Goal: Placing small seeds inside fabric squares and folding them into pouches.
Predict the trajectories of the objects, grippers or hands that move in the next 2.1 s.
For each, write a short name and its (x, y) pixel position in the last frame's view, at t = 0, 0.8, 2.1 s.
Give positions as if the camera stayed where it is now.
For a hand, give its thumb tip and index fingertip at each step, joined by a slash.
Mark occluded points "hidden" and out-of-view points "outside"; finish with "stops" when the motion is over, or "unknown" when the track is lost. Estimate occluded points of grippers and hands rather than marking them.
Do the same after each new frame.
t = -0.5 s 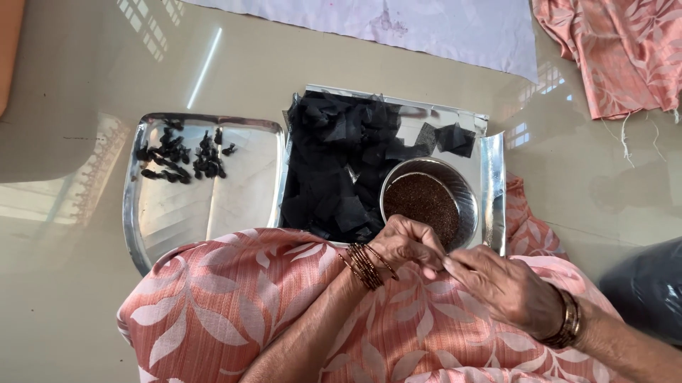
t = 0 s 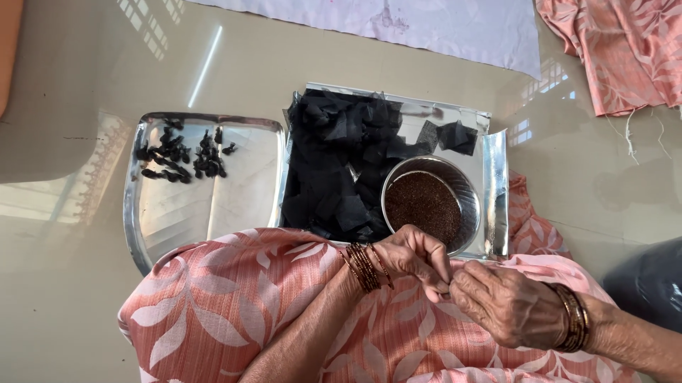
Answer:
small black fabric pouch: (449, 283) (453, 259) (452, 258)
left hand: (437, 280)/(445, 275) (450, 262)/(447, 262) (435, 260)/(443, 260)
right hand: (470, 301)/(461, 284) (455, 270)/(458, 267) (461, 257)/(460, 257)

